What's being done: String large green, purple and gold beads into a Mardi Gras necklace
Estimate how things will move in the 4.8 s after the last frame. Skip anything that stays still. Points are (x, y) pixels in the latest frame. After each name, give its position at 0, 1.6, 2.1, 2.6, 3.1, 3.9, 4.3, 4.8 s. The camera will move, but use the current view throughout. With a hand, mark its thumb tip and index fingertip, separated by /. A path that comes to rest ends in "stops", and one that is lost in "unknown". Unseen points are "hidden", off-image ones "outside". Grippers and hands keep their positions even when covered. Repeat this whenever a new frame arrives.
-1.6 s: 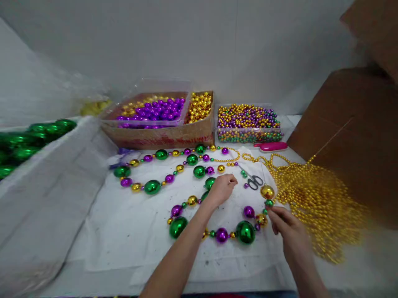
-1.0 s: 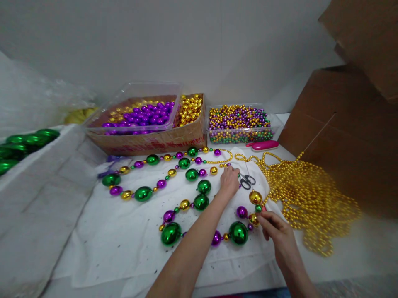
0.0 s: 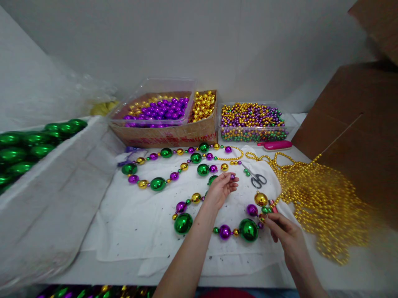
long beading needle: (257, 191) hidden hidden (321, 139) (304, 145) (290, 152) (279, 155) (222, 206)
medium gold bead: (261, 199) hidden hidden (321, 160) (306, 163) (293, 168) (282, 170) (232, 219)
small green bead: (266, 209) hidden hidden (321, 173) (306, 174) (295, 179) (284, 181) (240, 230)
small purple bead: (233, 176) (181, 205) (174, 216) hidden hidden hidden hidden (210, 188)
left hand: (231, 175)/(234, 177) (178, 205)/(183, 202) (168, 214)/(174, 212) (198, 212)/(202, 213) (195, 218)/(198, 218) (233, 215)/(238, 217) (241, 234)/(245, 236) (207, 188)/(210, 187)

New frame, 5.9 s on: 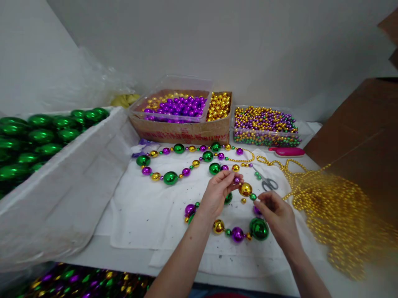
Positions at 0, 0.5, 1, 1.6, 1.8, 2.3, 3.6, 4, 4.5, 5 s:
long beading needle: (241, 185) (253, 175) (254, 160) (252, 156) (253, 155) (246, 155) (287, 145) (270, 158) (245, 186) (259, 177)
medium gold bead: (246, 190) (255, 182) (257, 167) (257, 162) (258, 160) (259, 164) (272, 179) (269, 202) stops
small green bead: (253, 197) (262, 186) (267, 170) (267, 164) (267, 163) (267, 168) hidden (261, 199) stops
small purple bead: (237, 180) (251, 171) (253, 155) (250, 150) (251, 150) (253, 156) (283, 168) (260, 198) stops
large green bead: (228, 181) (228, 181) (228, 181) (228, 181) (228, 181) (228, 181) (228, 182) (226, 171) (214, 169) (219, 171)
left hand: (236, 175)/(238, 176) (243, 161)/(243, 164) (240, 148)/(238, 150) (235, 145)/(235, 147) (235, 144)/(236, 146) (241, 145)/(241, 148) (237, 185)/(233, 176) (221, 164)/(225, 166) (205, 161)/(215, 164) (211, 163)/(221, 165)
right hand: (254, 201)/(258, 201) (266, 187)/(266, 183) (272, 166)/(270, 166) (271, 163)/(269, 162) (272, 161)/(270, 160) (272, 168)/(267, 167) (292, 150)/(289, 149) (281, 163)/(276, 162) (263, 202)/(259, 198) (282, 190)/(278, 187)

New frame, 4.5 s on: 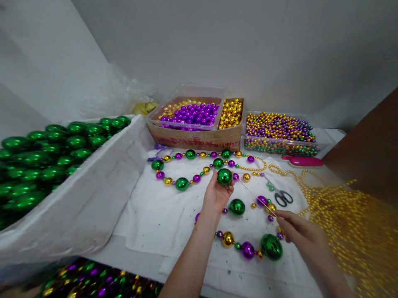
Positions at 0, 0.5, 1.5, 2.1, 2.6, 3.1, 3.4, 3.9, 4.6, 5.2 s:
long beading needle: (258, 199) (273, 190) (264, 203) (262, 209) (259, 211) (264, 212) (266, 203) (284, 165) (336, 122) (281, 187)
medium gold bead: (272, 209) (272, 209) (272, 209) (272, 209) (272, 209) (272, 209) (274, 208) (277, 206) (279, 205) (250, 215)
small green bead: (274, 212) (274, 212) (274, 212) (274, 212) (274, 212) (274, 212) (274, 212) (274, 212) (270, 206) (242, 215)
small purple bead: (271, 218) (271, 218) hidden hidden hidden hidden hidden hidden (287, 204) (258, 212)
large green bead: (225, 177) (231, 180) (235, 184) (233, 184) (241, 187) (246, 193) (257, 194) (299, 210) (323, 200) (281, 213)
left hand: (216, 169)/(227, 173) (223, 172)/(232, 174) (226, 176)/(237, 178) (224, 176)/(234, 177) (233, 181)/(238, 180) (249, 195)/(249, 182) (256, 190)/(261, 183) (301, 165)/(315, 163) (248, 212)/(253, 206) (247, 185)/(249, 183)
right hand: (277, 218)/(272, 213) (300, 208)/(295, 203) (290, 220)/(284, 214) (290, 238)/(281, 231) (280, 233)/(273, 228) (280, 232)/(275, 227) (269, 211)/(269, 206) (294, 188)/(285, 180) (345, 164)/(335, 162) (302, 201)/(295, 198)

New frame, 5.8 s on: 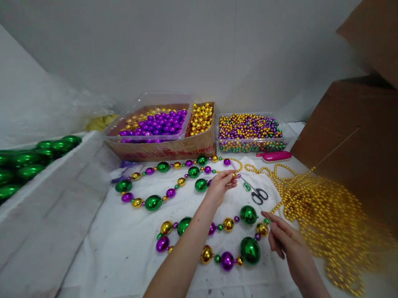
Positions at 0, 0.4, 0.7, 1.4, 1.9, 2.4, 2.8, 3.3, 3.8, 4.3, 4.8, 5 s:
long beading needle: (252, 199) (243, 202) (242, 203) (242, 205) (241, 206) (254, 198) (263, 204) (265, 208) (261, 211) (263, 213) (269, 205) (263, 208)
small gold bead: (234, 175) (225, 180) (223, 182) (222, 184) (221, 185) (255, 200) (266, 215) (270, 220) (265, 223) (267, 224) (273, 216) (269, 218)
medium purple bead: (210, 182) (210, 182) (210, 182) (210, 182) (210, 182) (210, 182) (210, 182) (210, 182) (212, 182) (214, 182) (215, 183) (218, 176)
left hand: (233, 174)/(236, 172) (224, 181)/(228, 178) (221, 182)/(226, 180) (220, 182)/(226, 182) (220, 183)/(226, 183) (229, 185)/(236, 184) (223, 178)/(225, 177) (215, 177)/(217, 175) (218, 182)/(221, 175) (214, 186)/(218, 183) (219, 184)/(219, 181) (217, 173)/(220, 175)
right hand: (271, 221)/(261, 214) (266, 229)/(257, 221) (264, 231)/(256, 222) (265, 232)/(256, 224) (261, 233)/(253, 227) (260, 220)/(261, 222) (268, 223)/(270, 223) (272, 228)/(273, 229) (268, 231)/(268, 233) (271, 233)/(270, 233) (278, 226)/(277, 225) (272, 226)/(272, 228)

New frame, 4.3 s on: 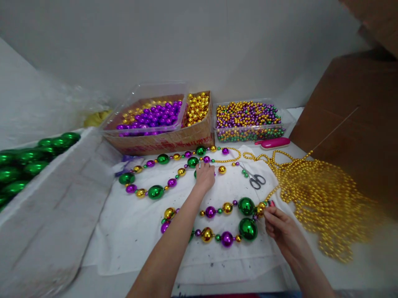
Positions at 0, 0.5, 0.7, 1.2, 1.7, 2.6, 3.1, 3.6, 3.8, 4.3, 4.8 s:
long beading needle: (259, 195) (264, 187) (258, 190) (237, 198) (238, 197) (244, 194) (255, 185) (249, 187) (246, 188) (244, 189) (250, 187)
small gold bead: (262, 205) (268, 198) (263, 199) (251, 213) (251, 212) (249, 202) (262, 203) (260, 206) (257, 207) (256, 208) (259, 204)
medium purple bead: (211, 171) (213, 171) (214, 163) (212, 171) (215, 173) (237, 186) (256, 192) (254, 196) (251, 197) (249, 198) (253, 194)
small green bead: hidden hidden hidden hidden hidden (239, 172) (243, 171) (235, 167) (233, 167) (231, 169) (248, 183)
left hand: (213, 175)/(216, 171) (217, 172)/(217, 170) (214, 161)/(217, 162) (210, 167)/(217, 169) (212, 169)/(218, 170) (231, 178)/(239, 178) (242, 173)/(247, 170) (234, 165)/(236, 167) (232, 167)/(233, 167) (231, 170)/(230, 167) (227, 169)/(226, 166)
right hand: (265, 212)/(265, 213) (272, 206)/(272, 206) (266, 206)/(266, 208) (255, 218)/(255, 222) (254, 218)/(255, 223) (251, 208)/(251, 211) (264, 209)/(263, 211) (264, 211)/(262, 215) (261, 212)/(260, 215) (259, 213)/(259, 217) (261, 209)/(260, 211)

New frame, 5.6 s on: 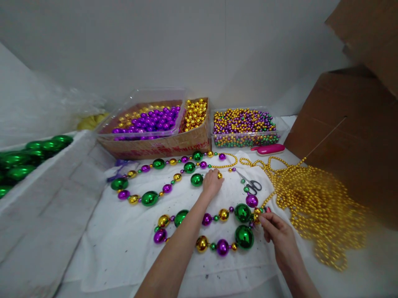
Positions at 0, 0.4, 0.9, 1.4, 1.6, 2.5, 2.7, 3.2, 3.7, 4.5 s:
long beading needle: (248, 194) (248, 194) (241, 199) (236, 196) (237, 196) (237, 193) (237, 192) (237, 186) (230, 180) hidden
small gold bead: (257, 211) (257, 211) (252, 217) (252, 219) (252, 219) (250, 218) (250, 217) (249, 203) (240, 197) hidden
medium purple bead: (252, 201) (251, 200) (246, 207) (245, 209) (245, 209) (245, 208) (244, 206) (242, 194) (236, 190) (248, 204)
small green bead: (246, 190) (246, 189) (239, 196) (238, 198) (238, 199) (238, 197) (238, 196) (235, 184) (231, 182) hidden
medium gold bead: (220, 175) (220, 175) (223, 173) (224, 176) (224, 176) (229, 182) (231, 184) (229, 177) (227, 175) (256, 202)
left hand: (222, 178)/(220, 175) (224, 180)/(221, 175) (221, 172)/(224, 171) (221, 174)/(226, 175) (221, 174)/(226, 175) (227, 182)/(229, 181) (229, 183)/(232, 183) (226, 176)/(228, 172) (222, 158)/(227, 158) (237, 166)/(239, 165)
right hand: (260, 217)/(258, 219) (259, 217)/(259, 219) (256, 222)/(255, 226) (255, 224)/(255, 229) (256, 226)/(256, 230) (254, 224)/(252, 225) (252, 223)/(252, 224) (251, 205)/(256, 205) (251, 201)/(251, 200) (262, 182)/(261, 187)

